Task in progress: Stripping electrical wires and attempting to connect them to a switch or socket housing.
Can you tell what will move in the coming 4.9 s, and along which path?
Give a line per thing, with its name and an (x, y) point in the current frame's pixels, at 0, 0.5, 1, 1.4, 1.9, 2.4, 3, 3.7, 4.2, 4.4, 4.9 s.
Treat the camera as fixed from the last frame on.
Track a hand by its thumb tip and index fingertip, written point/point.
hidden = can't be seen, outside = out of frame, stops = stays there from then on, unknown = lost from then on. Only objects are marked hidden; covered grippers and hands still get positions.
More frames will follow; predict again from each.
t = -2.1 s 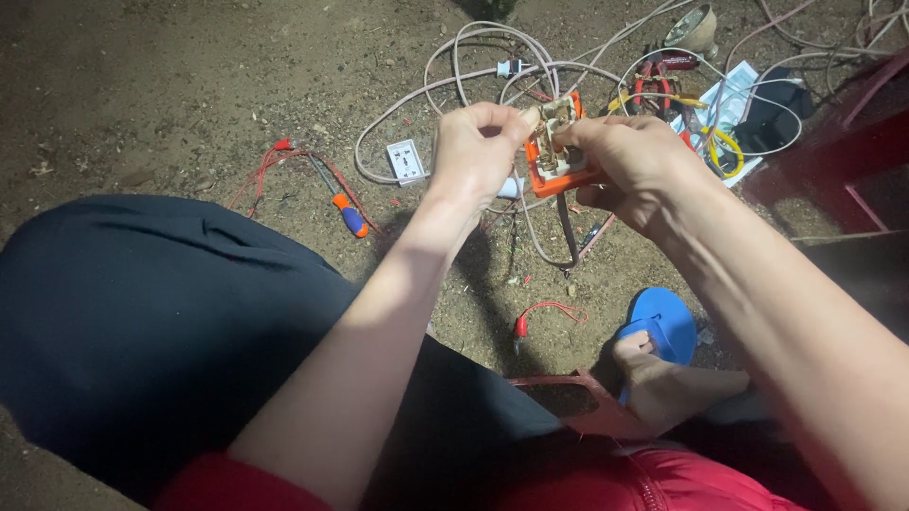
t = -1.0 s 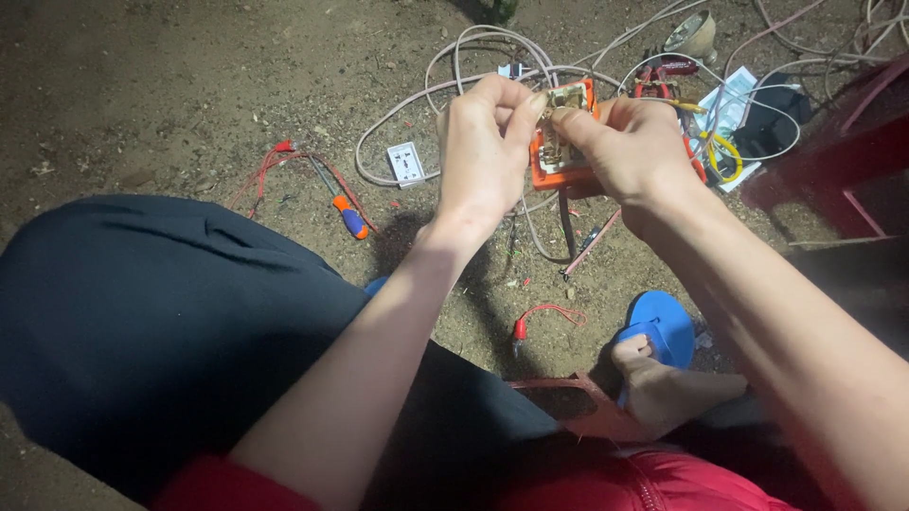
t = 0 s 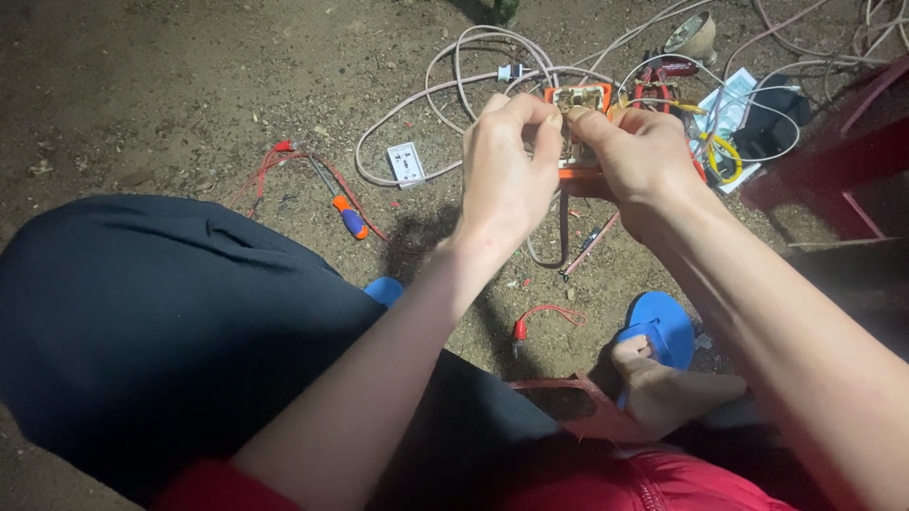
orange switch housing: (579, 132) (589, 117) (568, 146) (571, 143) (566, 151) (576, 147) (568, 156) (565, 167) (562, 154) (557, 148) (554, 159)
long beige power cable: (540, 253) (473, 187) (527, 240) stops
left hand: (546, 120)/(557, 125) (568, 114)/(581, 138) (545, 123)/(547, 126) (553, 124)/(537, 119) (551, 134)/(561, 80) (562, 130)/(563, 121) (555, 139)/(563, 130) (558, 151)/(558, 143) (551, 124)/(549, 125) (555, 121)/(517, 87) (547, 136)/(534, 123)
right hand: (574, 113)/(585, 135) (578, 121)/(583, 146) (564, 124)/(556, 135) (563, 120)/(566, 140) (564, 130)/(561, 148) (574, 136)/(581, 138) (571, 142)/(571, 153) (568, 156)/(586, 161) (564, 144)/(565, 151) (570, 135)/(565, 146) (560, 153)/(558, 160)

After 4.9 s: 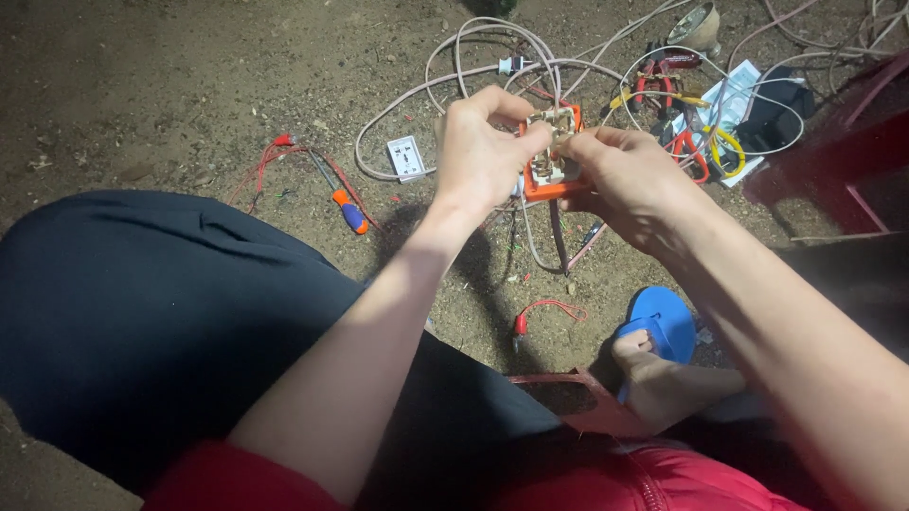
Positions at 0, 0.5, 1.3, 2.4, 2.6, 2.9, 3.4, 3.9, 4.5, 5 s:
orange switch housing: (554, 153) (548, 167) (560, 142) (597, 121) (602, 121) (603, 122) (592, 107) (551, 110) (510, 150) (413, 151)
long beige power cable: (530, 236) (527, 245) (541, 228) (535, 162) (550, 132) (548, 129) (544, 164) (513, 218) (485, 231) (423, 239)
left hand: (547, 130)/(534, 117) (530, 121)/(531, 118) (541, 115)/(538, 100) (556, 150)/(555, 137) (554, 147)/(559, 131) (553, 133)/(567, 120) (567, 104)/(562, 124) (551, 96)/(558, 120) (510, 120)/(497, 137) (398, 119)/(386, 148)
right hand: (561, 147)/(558, 155) (552, 159)/(550, 169) (575, 142)/(568, 153) (606, 114)/(593, 125) (622, 110)/(585, 131) (629, 113)/(583, 130) (587, 119)/(590, 116) (535, 128)/(569, 94) (574, 168)/(563, 157) (584, 254)/(578, 254)

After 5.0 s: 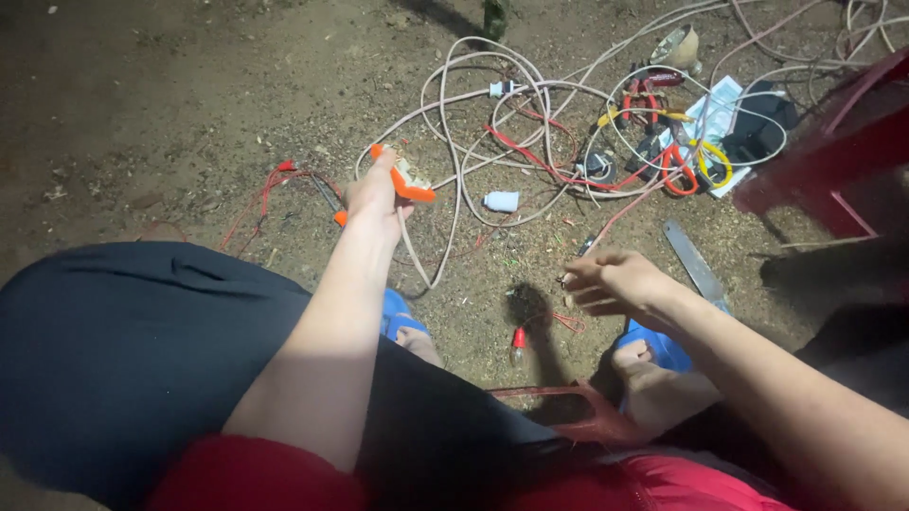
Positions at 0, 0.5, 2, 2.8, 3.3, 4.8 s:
orange switch housing: (406, 176) (381, 184) (500, 130) (510, 119) stops
long beige power cable: (418, 260) (400, 258) (464, 227) (470, 226) (481, 222) (471, 223)
left hand: (391, 148)/(381, 174) (360, 163)/(359, 188) (504, 92)/(511, 107) (493, 94)/(523, 94) (500, 91)/(532, 96) (508, 91)/(515, 117)
right hand: (572, 270)/(567, 270) (595, 288)/(592, 288) (582, 134)/(562, 126) (546, 98)/(558, 119) (550, 86)/(565, 102) (546, 95)/(547, 93)

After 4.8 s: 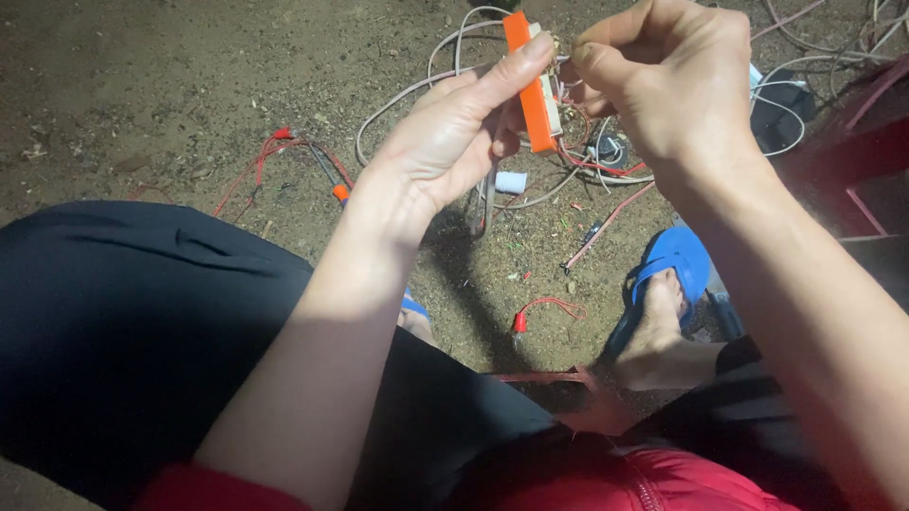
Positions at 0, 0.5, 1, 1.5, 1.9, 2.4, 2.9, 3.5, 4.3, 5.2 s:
long beige power cable: (490, 196) (493, 199) (507, 192) (514, 188) (522, 192) (528, 193) (511, 196) stops
left hand: (544, 48)/(544, 80) (555, 57)/(532, 88) (540, 44)/(549, 33) (525, 39)/(537, 28) (518, 43)/(549, 53) (504, 37)/(547, 47) (524, 45)/(556, 68) (532, 60)/(549, 56) (515, 44)/(534, 48) (526, 42)/(545, 53)
right hand: (577, 59)/(580, 57) (566, 53)/(571, 57) (566, 52)/(566, 46) (560, 68)/(561, 61) (560, 84)/(577, 94) (573, 96)/(557, 68) (567, 94)/(557, 86) (552, 81)/(560, 89) (551, 74)/(560, 84) (556, 71)/(564, 63)

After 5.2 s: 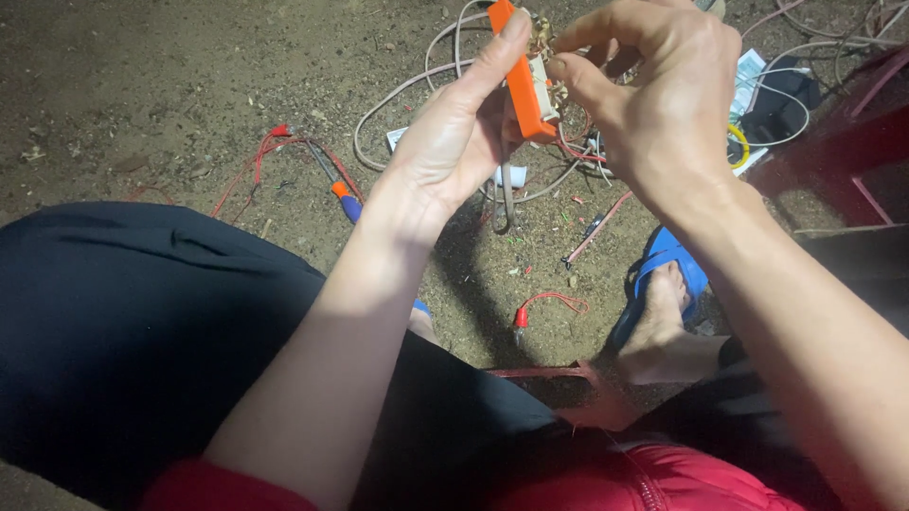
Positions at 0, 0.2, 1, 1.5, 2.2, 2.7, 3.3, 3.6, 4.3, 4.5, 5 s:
orange switch housing: (527, 74) (528, 76) (521, 68) (526, 79) (522, 80) (520, 80) (520, 88) (517, 79) (510, 75) (509, 75) (526, 70)
left hand: (519, 29)/(540, 41) (522, 30)/(539, 45) (494, 21)/(525, 28) (515, 32)/(537, 44) (506, 38)/(523, 39) (497, 35)/(529, 31) (501, 46)/(521, 42) (486, 27)/(524, 25) (472, 32)/(530, 20) (472, 33)/(525, 17) (509, 20)/(544, 23)
right hand: (551, 60)/(559, 51) (556, 64)/(558, 57) (583, 32)/(571, 32) (568, 45)/(554, 40) (558, 57)/(563, 64) (540, 53)/(544, 42) (557, 63)/(557, 67) (565, 48)/(564, 48) (576, 41)/(566, 52) (593, 23)/(585, 41) (549, 37)/(550, 38)

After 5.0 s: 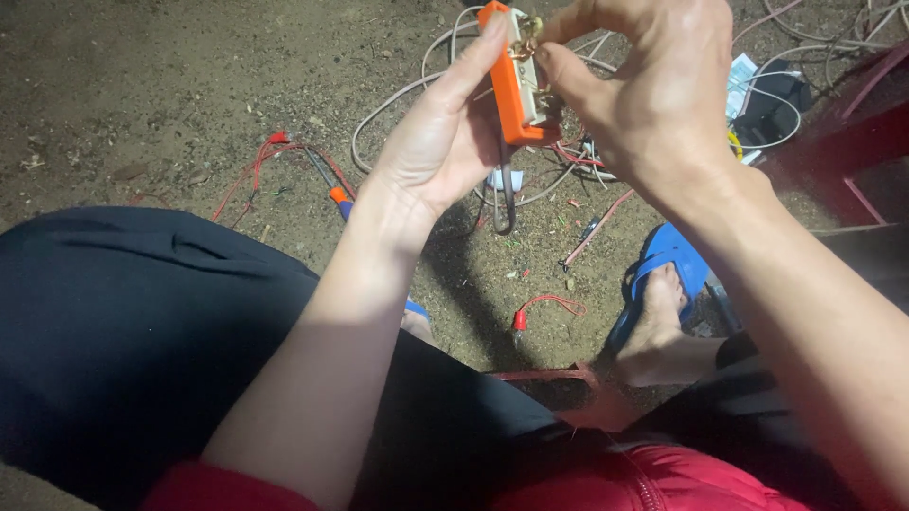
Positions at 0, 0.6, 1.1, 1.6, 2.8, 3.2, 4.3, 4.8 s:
orange switch housing: (520, 77) (522, 84) (524, 91) (528, 97) (525, 90) (536, 82) stops
left hand: (502, 29)/(537, 31) (503, 42)/(533, 41) (507, 50)/(546, 56) (512, 51)/(549, 60) (510, 44)/(534, 54) (524, 38)/(547, 49) (520, 46)/(530, 36) (516, 39)/(530, 32)
right hand: (542, 44)/(543, 45) (545, 57)/(552, 57) (546, 60)/(542, 57) (553, 77)/(557, 66) (544, 67)/(561, 53) (557, 58)/(567, 50) (569, 66)/(571, 64) (561, 74)/(571, 54)

